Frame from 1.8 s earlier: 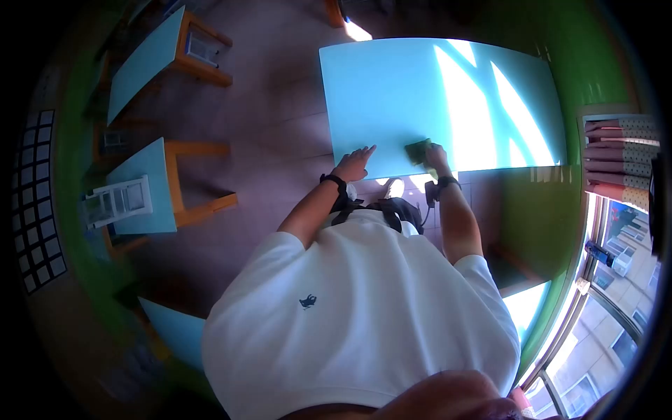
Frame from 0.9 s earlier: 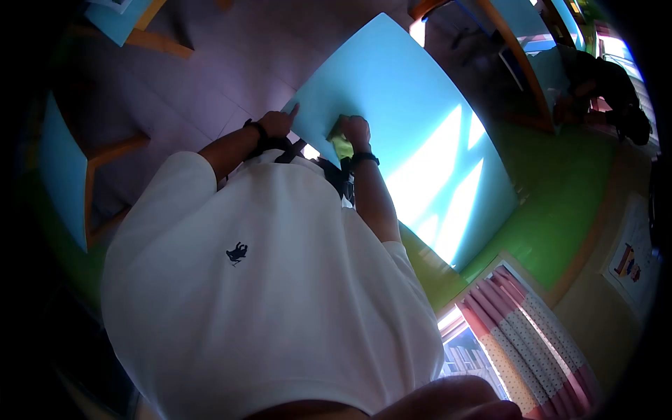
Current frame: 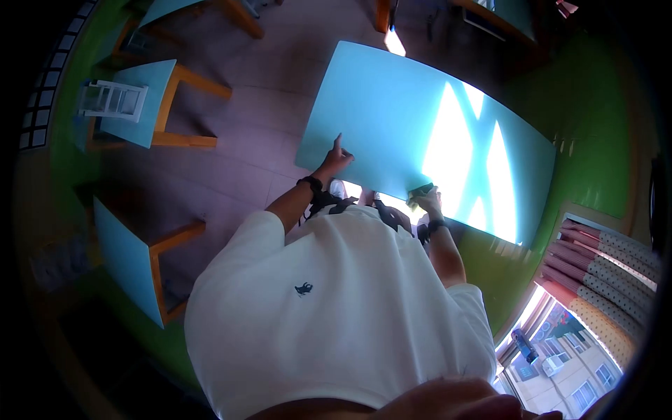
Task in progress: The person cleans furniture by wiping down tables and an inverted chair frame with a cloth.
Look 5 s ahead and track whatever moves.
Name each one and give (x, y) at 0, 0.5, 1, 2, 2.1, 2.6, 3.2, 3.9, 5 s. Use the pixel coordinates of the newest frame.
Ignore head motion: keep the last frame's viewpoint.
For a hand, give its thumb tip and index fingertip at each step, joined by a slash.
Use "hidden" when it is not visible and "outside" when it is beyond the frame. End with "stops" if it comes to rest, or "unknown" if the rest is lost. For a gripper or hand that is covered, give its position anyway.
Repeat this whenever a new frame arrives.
green cleaning cloth: (420, 195) (350, 166) (355, 164) (483, 204) (479, 201) (422, 181) (425, 181) (389, 181) (357, 135)
left hand: (348, 154)/(333, 136) (343, 164)/(343, 159) (351, 177)/(354, 162) (469, 213)/(464, 202) (464, 211)/(457, 200) (411, 179)/(401, 169) (401, 183)/(401, 169) (368, 196)/(365, 177) (336, 154)/(334, 146)
right hand: (415, 199)/(431, 190) (356, 164)/(359, 154) (370, 168)/(358, 161) (489, 219)/(486, 209) (483, 222)/(481, 211) (439, 206)/(432, 191) (432, 206)/(436, 184) (392, 203)/(393, 181) (369, 146)/(362, 131)

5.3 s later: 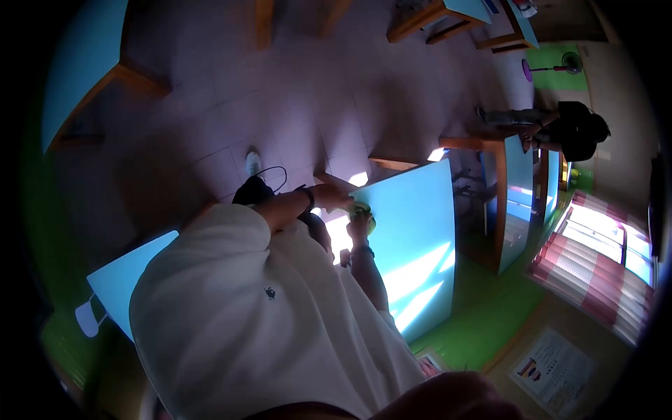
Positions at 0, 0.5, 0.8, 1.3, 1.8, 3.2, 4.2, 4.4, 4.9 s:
green cleaning cloth: (361, 213) (269, 107) (257, 66) outside outside outside outside outside outside
left hand: (342, 207)/(351, 202) (258, 99)/(261, 94) (229, 77)/(235, 70) (236, 1)/outside outside outside stops
right hand: (352, 222)/(358, 208) (271, 115)/(277, 105) (284, 67)/(292, 65) outside outside outside outside outside outside

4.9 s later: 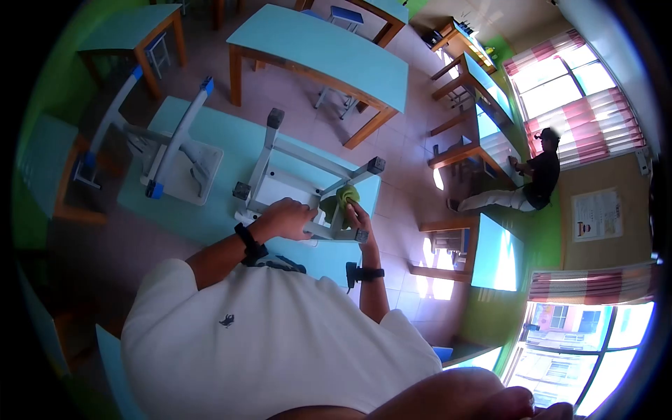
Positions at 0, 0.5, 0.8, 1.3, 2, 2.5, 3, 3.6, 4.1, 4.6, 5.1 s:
green cleaning cloth: (341, 203) (341, 196) (344, 203) (346, 194) (341, 241) (317, 237) (287, 213) (260, 208) (297, 223) (295, 229) (237, 233)
left hand: (310, 235)/(306, 216) (317, 239)/(304, 217) (317, 238)/(305, 216) (316, 238)/(304, 217) (315, 237)/(305, 216) (281, 241)/(279, 237) (249, 206)/(239, 177) (245, 204)/(235, 193) (245, 205)/(230, 184) (245, 207)/(235, 188) (215, 245)/(219, 214)
right hand: (349, 205)/(344, 200) (345, 196)/(345, 190) (340, 211)/(344, 202) (345, 199)/(349, 192) (352, 232)/(347, 231) (309, 243)/(316, 236) (280, 226)/(287, 213) (248, 227)/(257, 204) (290, 238)/(296, 218) (283, 238)/(293, 220) (233, 227)/(240, 216)

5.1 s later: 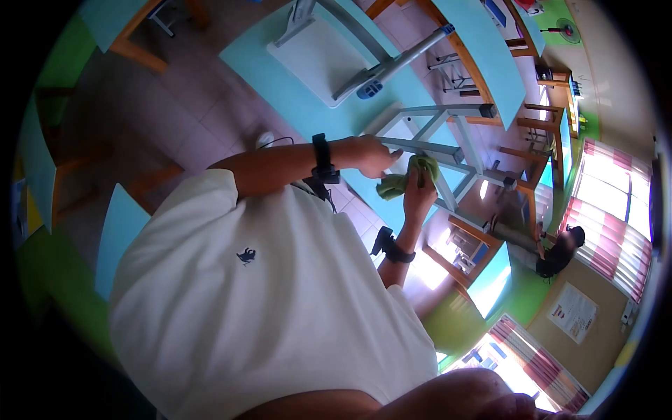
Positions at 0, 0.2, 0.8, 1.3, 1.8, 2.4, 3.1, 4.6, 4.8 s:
green cleaning cloth: (413, 175) (374, 156) (338, 100) (398, 47) (354, 14) (381, 61) outside outside outside
left hand: (385, 174)/(400, 147) (356, 175)/(370, 156) (346, 93)/(342, 87) (390, 53)/(403, 41) (351, 20)/(365, 11) (375, 59)/(395, 55) outside outside outside
right hand: (415, 169)/(421, 162) (380, 157)/(382, 150) (370, 125)/(371, 112) (393, 60)/(422, 58) (396, 63)/(422, 57) (399, 55)/(423, 56) (405, 60)/(423, 60) (406, 68)/(426, 63) (407, 69)/(427, 64)

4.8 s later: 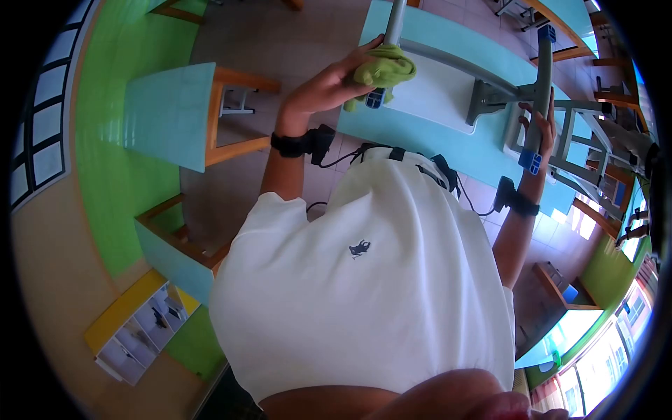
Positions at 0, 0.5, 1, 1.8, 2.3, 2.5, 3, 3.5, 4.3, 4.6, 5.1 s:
green cleaning cloth: (383, 69) (393, 53) (339, 88) (427, 123) (411, 84) (424, 90) (399, 108) (391, 128) (360, 110) (365, 98) (371, 34)
left hand: (375, 88)/(388, 60) (399, 62)/(406, 49) (337, 85)/(356, 69) (429, 128)/(441, 123) (366, 126)/(371, 107) (366, 137)/(370, 115) (370, 147)/(379, 122) (363, 143)/(372, 137) (334, 111)/(333, 110) (336, 92)/(356, 82) (346, 36)/(367, 29)
right hand: (539, 115)/(547, 89) (538, 115)/(545, 89) (539, 117)/(542, 92) (427, 122)/(422, 111) (404, 94)/(404, 77) (425, 94)/(427, 79) (385, 137)/(391, 119) (370, 150)/(382, 133) (353, 112)/(371, 108) (355, 105)/(365, 96) (361, 41)/(370, 37)

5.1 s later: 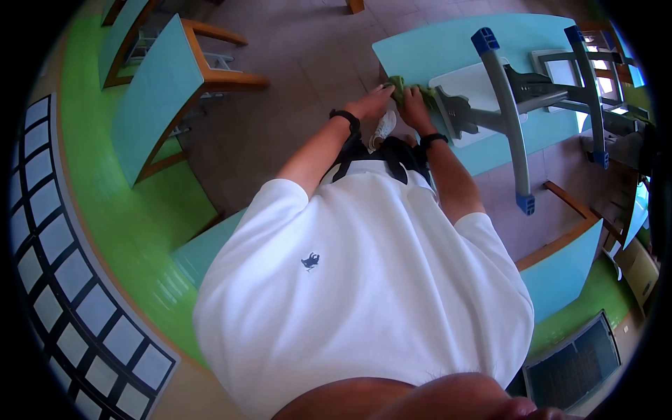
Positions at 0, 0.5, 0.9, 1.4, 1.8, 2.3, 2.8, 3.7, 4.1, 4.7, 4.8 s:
green cleaning cloth: (404, 89) (420, 94) (420, 94) (416, 100) (421, 106) (427, 116) (432, 129) (442, 140) (438, 141) (448, 148) (456, 139)
left hand: (384, 106)/(396, 85) (396, 99)/(409, 90) (402, 91)/(415, 91) (386, 76)/(395, 81) (453, 73)/(464, 76) (469, 112)/(484, 116) (477, 118)/(488, 117) (475, 78)/(489, 75) (509, 36)/(524, 39) (488, 80)/(505, 77) (491, 80)/(507, 77)
right hand: (401, 102)/(405, 92) (410, 113)/(410, 107) (413, 113)/(414, 107) (417, 127)/(428, 117) (411, 104)/(430, 101) (423, 120)/(440, 116) (437, 142)/(444, 137) (444, 148)/(458, 155) (454, 148)/(464, 159) (464, 152)/(463, 155) (473, 154)/(471, 157)

